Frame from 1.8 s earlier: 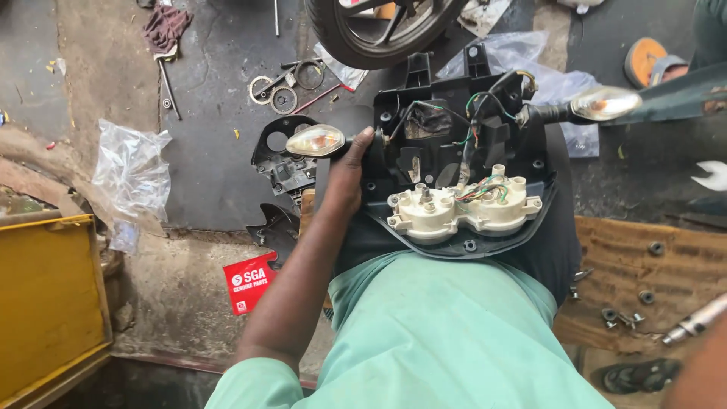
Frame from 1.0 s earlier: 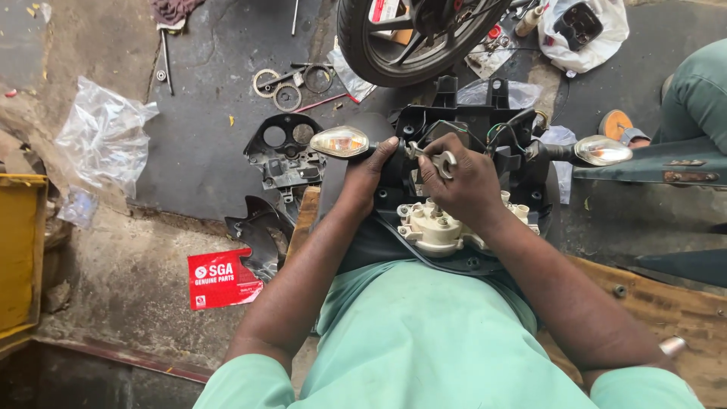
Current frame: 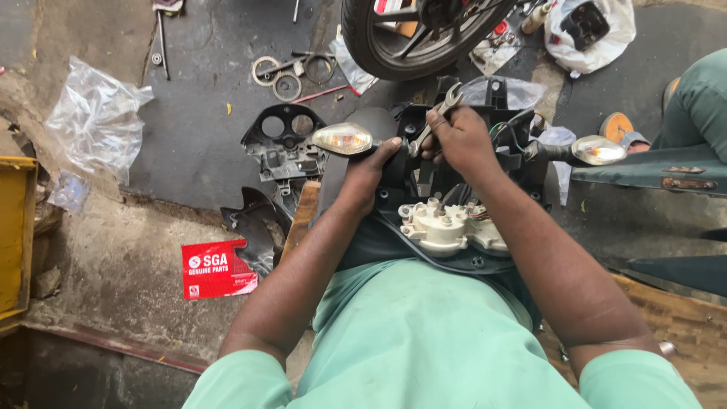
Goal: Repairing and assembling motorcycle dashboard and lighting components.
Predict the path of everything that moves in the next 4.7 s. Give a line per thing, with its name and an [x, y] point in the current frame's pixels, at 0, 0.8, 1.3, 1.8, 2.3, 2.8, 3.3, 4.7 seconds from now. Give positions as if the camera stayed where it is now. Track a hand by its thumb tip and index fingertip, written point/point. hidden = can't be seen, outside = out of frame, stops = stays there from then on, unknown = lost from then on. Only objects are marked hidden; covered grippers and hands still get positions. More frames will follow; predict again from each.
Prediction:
silver open-ended wrench: [435, 118] [426, 149] [443, 134] [424, 153] [439, 140] [418, 170] [430, 133] [422, 141]
right hand: [430, 112]/[430, 121] [407, 155]/[420, 144] [432, 132]/[436, 133] [407, 161]/[419, 151] [423, 140]/[431, 140] [403, 175]/[415, 168] [414, 138]/[421, 134] [402, 149]/[415, 143]

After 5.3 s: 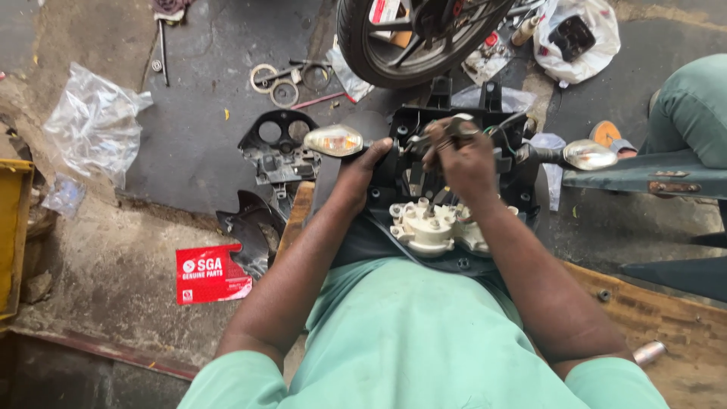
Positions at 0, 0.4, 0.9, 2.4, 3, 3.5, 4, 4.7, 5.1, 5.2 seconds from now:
silver open-ended wrench: [437, 134] [430, 152] [422, 151] [406, 181] [411, 176] [411, 177] [411, 177] [409, 178] [409, 174] [408, 182]
black motorcycle dashboard assembly with turn signals: [460, 183] [460, 179] [460, 180] [458, 181] [459, 183] [459, 184] [459, 183] [457, 186] [424, 189] [409, 188]
left hand: [387, 142]/[391, 144] [389, 140]/[393, 144] [386, 142]/[389, 146] [386, 142]/[388, 147] [388, 145]/[390, 150] [388, 146]/[390, 150] [388, 146]/[390, 150] [387, 148]/[389, 153] [373, 161]/[377, 147] [359, 145]/[370, 146]
right hand: [429, 129]/[426, 135] [416, 151]/[420, 157] [400, 160]/[406, 153] [396, 187]/[405, 178] [395, 180]/[405, 170] [395, 181]/[404, 172] [396, 182]/[404, 171] [395, 182]/[403, 171] [422, 184]/[409, 167] [419, 185]/[411, 167]

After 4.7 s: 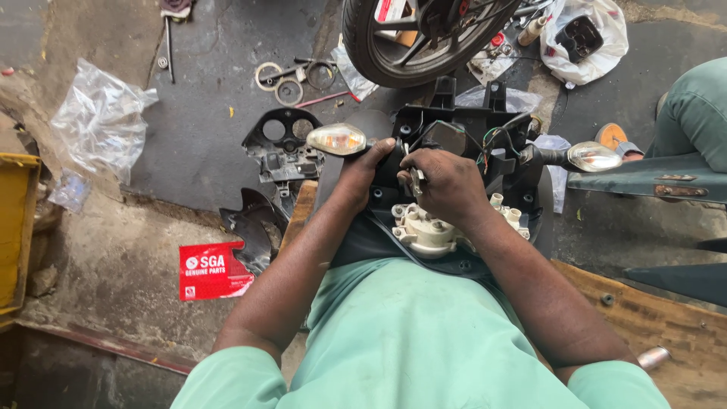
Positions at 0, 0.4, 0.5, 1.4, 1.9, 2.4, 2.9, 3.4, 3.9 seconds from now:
silver open-ended wrench: [412, 173] [412, 169] [412, 177] [393, 184] [405, 181] [404, 180] [410, 176] [633, 256] [606, 334]
black motorcycle dashboard assembly with turn signals: [462, 182] [430, 185] [414, 184] [395, 176] [417, 179] [411, 177] [419, 175] [430, 166] [428, 162]
left hand: [391, 143]/[393, 148] [378, 156]/[382, 142] [364, 140]/[375, 141] [353, 137]/[363, 149] [362, 131]/[373, 143] [356, 130]/[364, 141] [364, 131]/[376, 141] [378, 123]/[385, 136] [379, 118]/[384, 129]
right hand: [399, 177]/[407, 166] [426, 179]/[413, 162] [423, 180]/[415, 161] [400, 183]/[401, 176] [413, 174]/[411, 171] [410, 174]/[407, 166] [414, 174]/[415, 168] [620, 266]/[629, 259] [588, 338]/[589, 325]

